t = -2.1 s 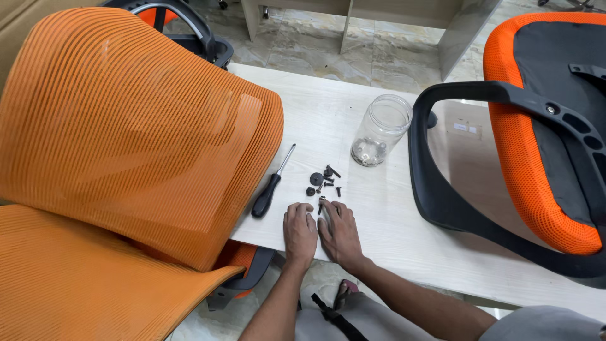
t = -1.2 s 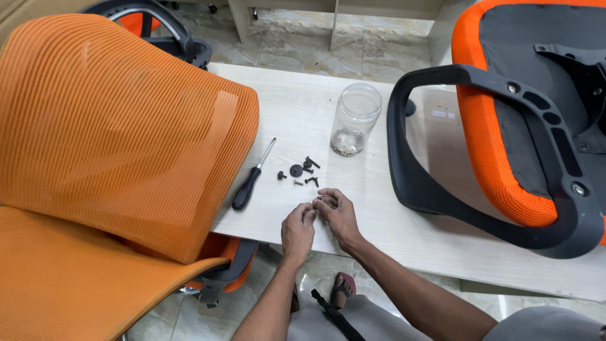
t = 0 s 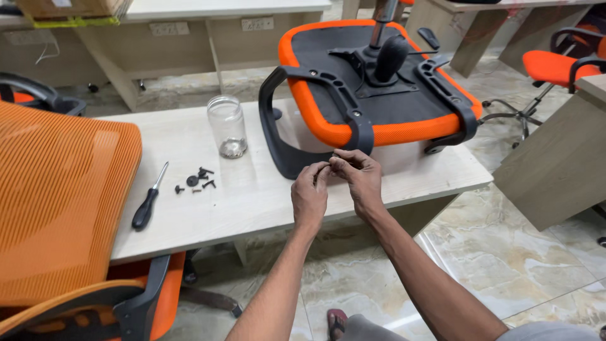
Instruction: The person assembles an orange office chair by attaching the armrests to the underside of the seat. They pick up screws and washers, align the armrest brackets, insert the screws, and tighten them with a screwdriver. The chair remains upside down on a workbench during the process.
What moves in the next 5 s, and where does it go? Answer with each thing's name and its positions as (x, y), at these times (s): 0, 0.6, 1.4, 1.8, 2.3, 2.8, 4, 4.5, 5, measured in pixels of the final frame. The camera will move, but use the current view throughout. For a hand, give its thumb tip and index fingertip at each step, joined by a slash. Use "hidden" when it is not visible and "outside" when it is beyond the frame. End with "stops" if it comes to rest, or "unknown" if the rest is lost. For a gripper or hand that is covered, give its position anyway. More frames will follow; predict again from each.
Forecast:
long black bolt: (332, 156) (352, 116) (371, 75) (369, 76) (370, 76) hidden (282, 146) (270, 161) (229, 183)
left hand: (327, 167)/(327, 163) (361, 84)/(360, 81) (364, 79)/(365, 77) (364, 78)/(365, 76) (365, 76)/(365, 73) (365, 61)/(363, 61) (272, 149)/(280, 150) (263, 170)/(267, 171) (210, 198)/(209, 197)
right hand: (337, 159)/(336, 152) (394, 79)/(394, 73) (373, 74)/(373, 69) (373, 74)/(376, 69) (373, 73)/(375, 71) (379, 62)/(380, 61) (281, 148)/(281, 148) (269, 162)/(268, 163) (227, 184)/(231, 184)

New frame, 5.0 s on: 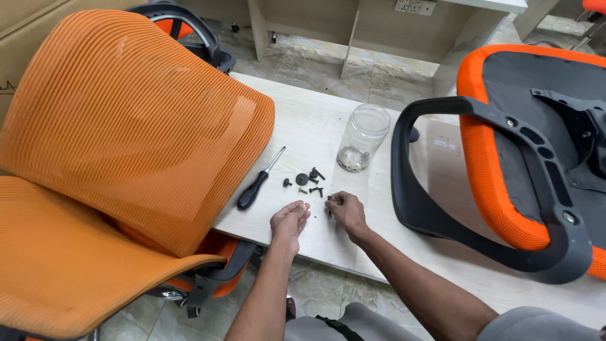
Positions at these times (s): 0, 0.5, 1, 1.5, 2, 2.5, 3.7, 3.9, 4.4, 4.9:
long black bolt: (329, 204) (308, 205) (308, 205) (308, 205) (308, 205) hidden hidden hidden hidden hidden
short black screw: (314, 189) (310, 189) (326, 202) (344, 218) (365, 236) (346, 253) (314, 237) (323, 238) (396, 231) outside
small silver washer: hidden hidden (297, 200) (320, 202) (355, 235) (342, 254) (313, 237) (332, 236) (393, 231) outside
left hand: (304, 208)/(303, 204) (293, 201)/(293, 203) (294, 200)/(297, 201) (319, 203)/(319, 201) (354, 238)/(352, 236) (341, 255)/(339, 250) (314, 240)/(316, 236) (322, 244)/(322, 238) (393, 230)/(394, 225) outside
right hand: (327, 203)/(330, 204) (313, 194)/(322, 191) (330, 188)/(330, 189) (333, 200)/(331, 195) (361, 238)/(362, 235) (347, 249)/(346, 251) (320, 240)/(317, 237) (328, 239)/(327, 239) (395, 237)/(398, 223) outside

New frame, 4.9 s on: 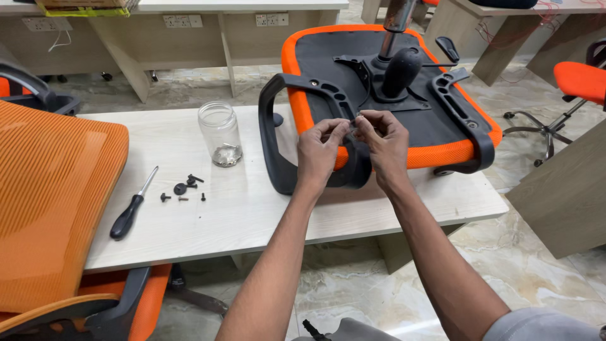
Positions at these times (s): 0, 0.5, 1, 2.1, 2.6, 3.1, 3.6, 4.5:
short black screw: (354, 121) (360, 107) (365, 97) (365, 104) (364, 103) hidden hidden (365, 102)
left hand: (345, 125)/(348, 123) (365, 103)/(365, 98) (361, 95)/(362, 92) (355, 88)/(355, 86) stops
right hand: (360, 119)/(360, 114) (382, 105)/(384, 104) (367, 99)/(370, 99) (368, 101)/(368, 98) (368, 101)/(367, 98) (366, 102)/(368, 100) (362, 100)/(371, 104) (366, 101)/(364, 95)

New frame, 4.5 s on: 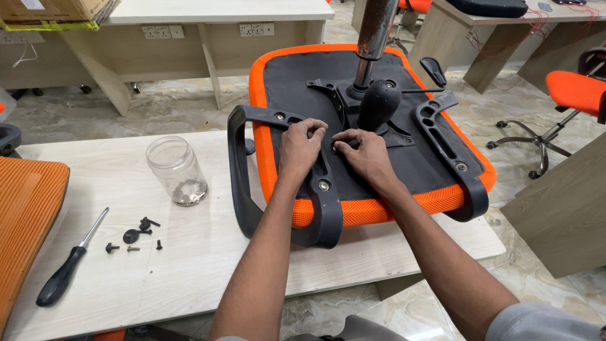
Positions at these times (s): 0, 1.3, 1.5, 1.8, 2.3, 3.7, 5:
right hand: (336, 144)/(335, 137) (332, 146)/(347, 147) (334, 144)/(339, 141) (331, 150)/(338, 139) (334, 146)/(342, 147) (330, 145)/(343, 142) (332, 146)/(335, 143)

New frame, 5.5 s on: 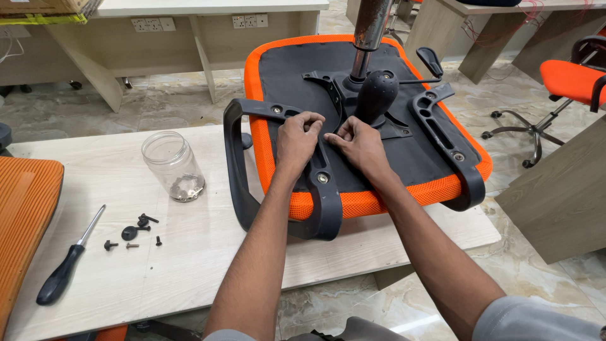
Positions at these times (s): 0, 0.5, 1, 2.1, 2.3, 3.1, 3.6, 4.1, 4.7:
right hand: (330, 139)/(346, 142) (330, 141)/(343, 142) (330, 139)/(333, 135) (332, 140)/(347, 142) (331, 138)/(335, 135) (330, 142)/(343, 136) (332, 139)/(350, 141) (332, 139)/(337, 137) (332, 140)/(337, 137)

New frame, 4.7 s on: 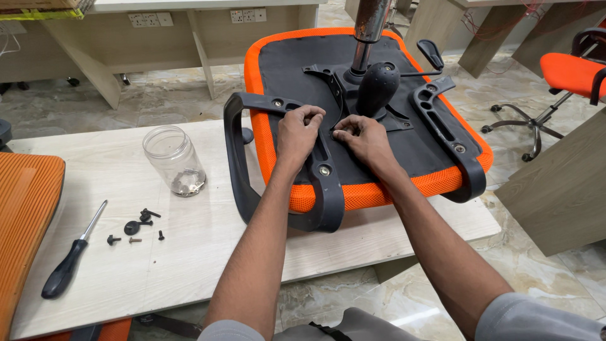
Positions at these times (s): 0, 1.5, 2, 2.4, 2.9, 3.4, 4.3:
left hand: (320, 116)/(322, 111) (317, 115)/(320, 110) (316, 116)/(319, 112) (317, 116)/(320, 114) (317, 116)/(319, 112) (318, 118)/(319, 114) (173, 198)/(176, 189)
right hand: (331, 134)/(336, 131) (329, 134)/(344, 134) (327, 136)/(333, 130) (327, 135)/(332, 130) (332, 137)/(336, 133) (332, 134)/(342, 135) (190, 212)/(201, 204)

